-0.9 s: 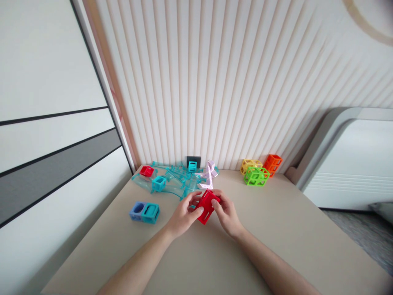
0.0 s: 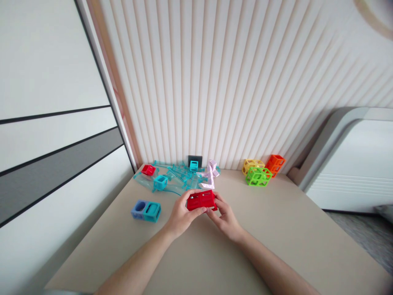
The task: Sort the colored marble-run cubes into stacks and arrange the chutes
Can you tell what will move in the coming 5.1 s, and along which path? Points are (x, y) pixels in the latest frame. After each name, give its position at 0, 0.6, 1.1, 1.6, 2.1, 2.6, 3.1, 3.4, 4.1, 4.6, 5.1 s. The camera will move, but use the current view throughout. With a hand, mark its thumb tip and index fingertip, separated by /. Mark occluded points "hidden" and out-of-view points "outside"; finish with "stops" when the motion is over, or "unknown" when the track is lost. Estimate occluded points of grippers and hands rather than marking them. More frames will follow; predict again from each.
red marble-run cube: (195, 202) (197, 204) (203, 200) (210, 197) (209, 202) (208, 203) (207, 202) (213, 196) (219, 192) (217, 196) (211, 200)
red marble-run cube: (208, 199) (208, 198) (215, 191) (219, 188) (217, 189) (215, 191) (215, 190) (222, 186) (228, 183) (224, 184) (218, 187)
red marble-run cube: (149, 170) (149, 170) (149, 170) (149, 170) (153, 168) (152, 167) (159, 160) (192, 184) (206, 211) (210, 214) (204, 210)
left hand: (205, 206)/(200, 191) (204, 204)/(200, 190) (166, 207)/(165, 193) (157, 196)/(157, 182) (153, 173)/(149, 168) (152, 172)/(150, 169) (162, 164)/(160, 159) (191, 190)/(193, 176) (205, 219)/(205, 203) (205, 219)/(210, 204) (207, 213)/(208, 201)
right hand: (207, 208)/(204, 207) (205, 212)/(207, 193) (211, 202)/(216, 186) (221, 193)/(223, 180) (217, 198)/(220, 183) (216, 199)/(218, 184) (215, 199)/(218, 184) (222, 192)/(228, 179) (228, 188)/(228, 180) (227, 191)/(226, 181) (220, 195)/(223, 181)

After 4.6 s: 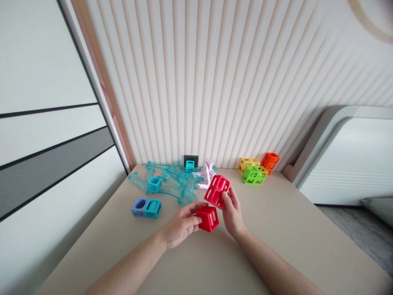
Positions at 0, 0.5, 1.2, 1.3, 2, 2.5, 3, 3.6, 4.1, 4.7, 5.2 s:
red marble-run cube: (214, 197) (209, 202) (210, 201) (209, 202) (205, 197) (205, 195) (203, 194) (201, 197) (208, 207) (197, 193) (200, 195)
red marble-run cube: (221, 184) (215, 188) (216, 187) (215, 189) (212, 184) (211, 182) (206, 179) (202, 181) (211, 191) (196, 178) (201, 180)
red marble-run cube: (208, 219) (201, 215) (197, 215) (199, 216) (198, 210) (200, 209) (200, 209) (200, 212) (205, 221) (198, 209) (200, 210)
left hand: (203, 222)/(207, 206) (204, 216)/(205, 202) (207, 226)/(204, 202) (208, 227)/(205, 202) (198, 206)/(198, 194) (196, 203)/(198, 193) (196, 202)/(198, 195) (198, 204)/(199, 198) (204, 213)/(203, 207) (194, 199)/(196, 196) (195, 199)/(198, 196)
right hand: (224, 192)/(222, 182) (217, 197)/(220, 181) (218, 195)/(221, 181) (217, 196)/(219, 182) (210, 201)/(209, 185) (206, 205)/(205, 195) (208, 203)/(204, 191) (207, 206)/(207, 187) (214, 196)/(207, 190) (204, 206)/(198, 196) (205, 204)/(200, 196)

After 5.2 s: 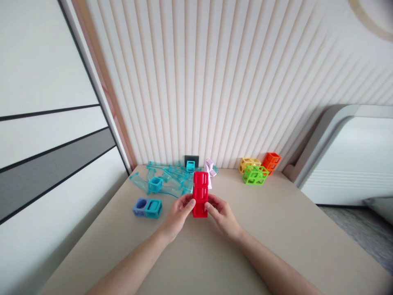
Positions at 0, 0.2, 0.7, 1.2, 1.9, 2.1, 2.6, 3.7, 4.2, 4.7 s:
red marble-run cube: (201, 195) (201, 195) (202, 196) (198, 195) (196, 209) (195, 207) (204, 198) (281, 176) stops
red marble-run cube: (201, 179) (201, 179) (202, 180) (199, 182) (194, 191) (193, 190) (206, 187) (286, 169) stops
red marble-run cube: (200, 210) (200, 209) (202, 211) (197, 205) (197, 225) (197, 224) (203, 206) (276, 181) stops
left hand: (195, 199)/(198, 196) (195, 199)/(198, 195) (197, 201)/(199, 196) (199, 203)/(193, 199) (194, 200)/(196, 194) (193, 198)/(197, 193) (190, 199)/(190, 184) (202, 212)/(204, 217) (201, 213)/(204, 218) (192, 207)/(198, 206)
right hand: (205, 204)/(200, 195) (206, 204)/(201, 196) (207, 201)/(202, 195) (199, 210)/(202, 189) (200, 219)/(196, 198) (201, 219)/(197, 198) (207, 209)/(210, 192) (273, 180)/(284, 178) (273, 180)/(285, 177) (285, 181)/(291, 174)

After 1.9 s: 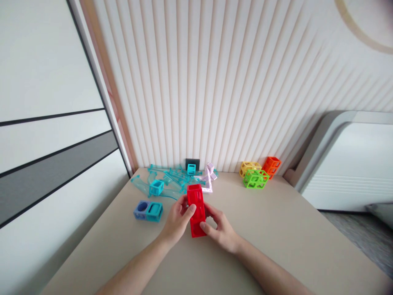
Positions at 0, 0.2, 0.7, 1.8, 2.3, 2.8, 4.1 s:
red marble-run cube: (197, 212) (197, 211) (205, 202) (282, 180) stops
red marble-run cube: (195, 194) (194, 194) (207, 190) (286, 174) stops
red marble-run cube: (198, 229) (199, 227) (204, 210) (277, 186) stops
left hand: (196, 203)/(198, 197) (195, 202)/(198, 197) (192, 202)/(191, 187) (204, 216)/(205, 221) (203, 217)/(205, 222) (194, 211)/(199, 210) (185, 206)/(191, 206)
right hand: (202, 223)/(197, 201) (202, 223)/(198, 201) (208, 212)/(211, 196) (274, 185)/(285, 182) (274, 184)/(285, 181) (285, 185)/(292, 179) (204, 209)/(200, 210)

